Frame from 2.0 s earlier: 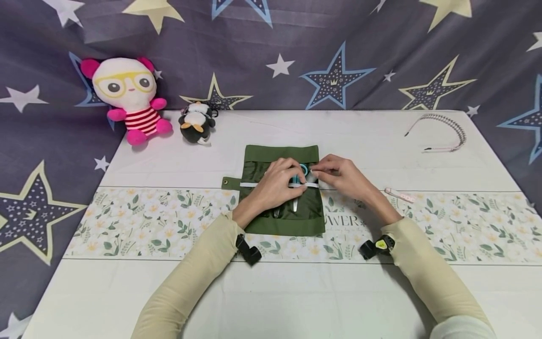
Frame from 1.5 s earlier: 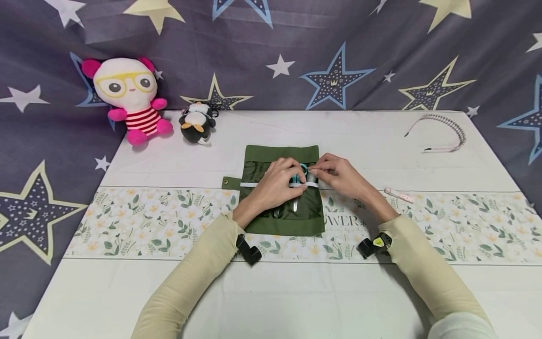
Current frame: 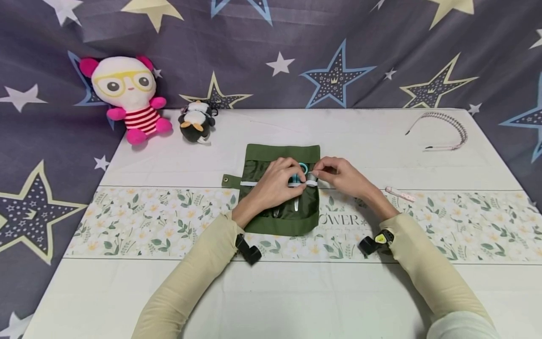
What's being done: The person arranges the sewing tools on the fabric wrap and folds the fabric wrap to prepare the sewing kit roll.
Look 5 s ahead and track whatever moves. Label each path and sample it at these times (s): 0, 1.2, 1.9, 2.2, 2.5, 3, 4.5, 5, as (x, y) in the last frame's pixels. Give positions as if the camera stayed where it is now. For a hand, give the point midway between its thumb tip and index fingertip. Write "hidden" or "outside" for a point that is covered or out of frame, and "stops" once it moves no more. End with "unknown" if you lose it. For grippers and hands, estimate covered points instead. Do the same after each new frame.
pale pink seam ripper: (400, 194) (400, 194) (400, 194) (400, 194) (400, 194) (400, 194) (399, 188) (368, 174)
left hand: (298, 184) (298, 186) (298, 186) (296, 183) (275, 178) (246, 181) (238, 185) (239, 187)
right hand: (309, 174) (309, 178) (307, 177) (315, 168) (353, 165) (399, 180) (405, 186) (376, 170)

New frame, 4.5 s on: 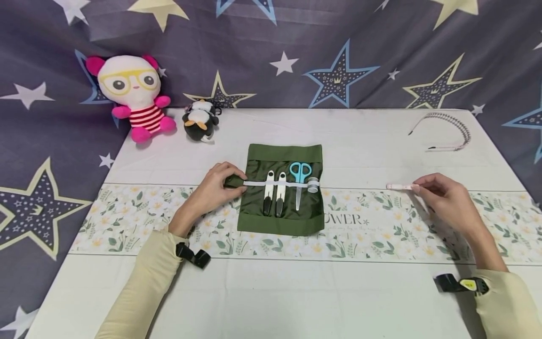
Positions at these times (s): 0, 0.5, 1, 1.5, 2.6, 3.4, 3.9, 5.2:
pale pink seam ripper: (401, 187) (371, 173) (327, 159) (289, 156) (260, 166) (255, 168) (255, 171) (254, 173)
right hand: (408, 186) (379, 170) (332, 155) (293, 148) (258, 157) (251, 160) stops

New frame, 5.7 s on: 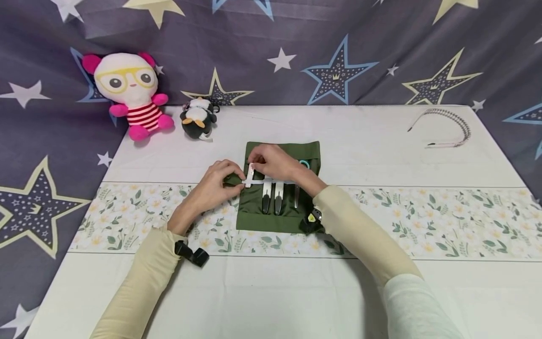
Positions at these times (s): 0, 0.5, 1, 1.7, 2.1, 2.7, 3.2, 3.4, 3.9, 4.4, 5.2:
green fabric tool wrap: (280, 186) (281, 186) (280, 186) (280, 186) (281, 187) (281, 187) (280, 186) (281, 187) (281, 185) (290, 177) (300, 172)
small gray thread spool: (310, 183) (310, 183) (310, 183) (310, 183) (310, 183) (310, 183) (310, 183) (310, 183) (311, 184) (313, 189) (307, 195)
pale pink seam ripper: (250, 175) (249, 179) (249, 179) (249, 180) (249, 181) (249, 181) (249, 181) (249, 181) (251, 175) (267, 156) (295, 145)
left hand: (240, 183) (239, 183) (240, 183) (240, 183) (231, 176) (224, 209) (234, 227) (234, 228) (229, 215) (229, 178) (249, 145)
right hand: (245, 165) (244, 169) (244, 169) (244, 168) (279, 146) (308, 140) (307, 142) (307, 143) (315, 145) (337, 159) (346, 197)

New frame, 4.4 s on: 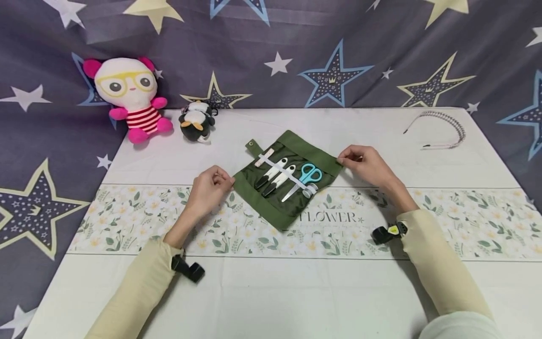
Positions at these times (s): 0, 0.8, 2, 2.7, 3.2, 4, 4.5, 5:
green fabric tool wrap: (287, 178) (297, 174) (296, 175) (296, 173) (297, 170) stops
small gray thread spool: (310, 190) (304, 196) (298, 198) (297, 196) hidden hidden hidden hidden
pale pink seam ripper: (264, 157) (291, 147) stops
left hand: (227, 180) (247, 148) (257, 201) (248, 204) (247, 193) (247, 178) stops
right hand: (333, 161) (342, 198) (333, 210) (333, 204) (333, 193) (332, 176) stops

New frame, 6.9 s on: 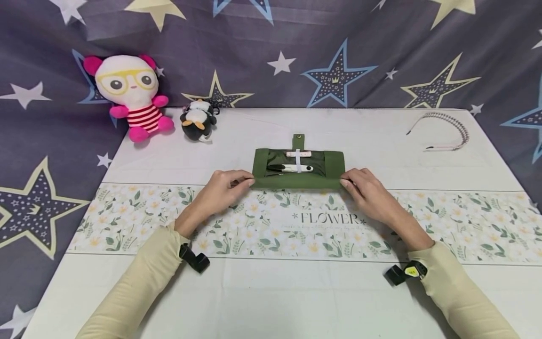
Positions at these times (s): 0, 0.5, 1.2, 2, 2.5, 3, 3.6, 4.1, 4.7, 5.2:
left hand: (249, 181) (249, 170) (253, 171) (251, 165) stops
right hand: (335, 182) (335, 176) (333, 171) (334, 164) (332, 160) (332, 158) (332, 157) (331, 158) (311, 147) (297, 140)

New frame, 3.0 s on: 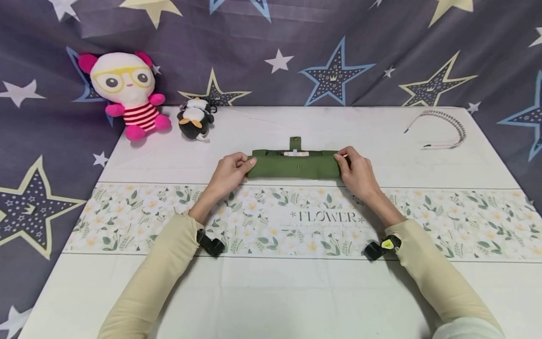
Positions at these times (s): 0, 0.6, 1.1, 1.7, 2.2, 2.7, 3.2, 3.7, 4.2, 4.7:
right hand: (330, 157) (330, 156) (329, 157) (309, 146) (295, 138) (290, 137) (291, 145) (289, 156) (289, 165) (289, 171)

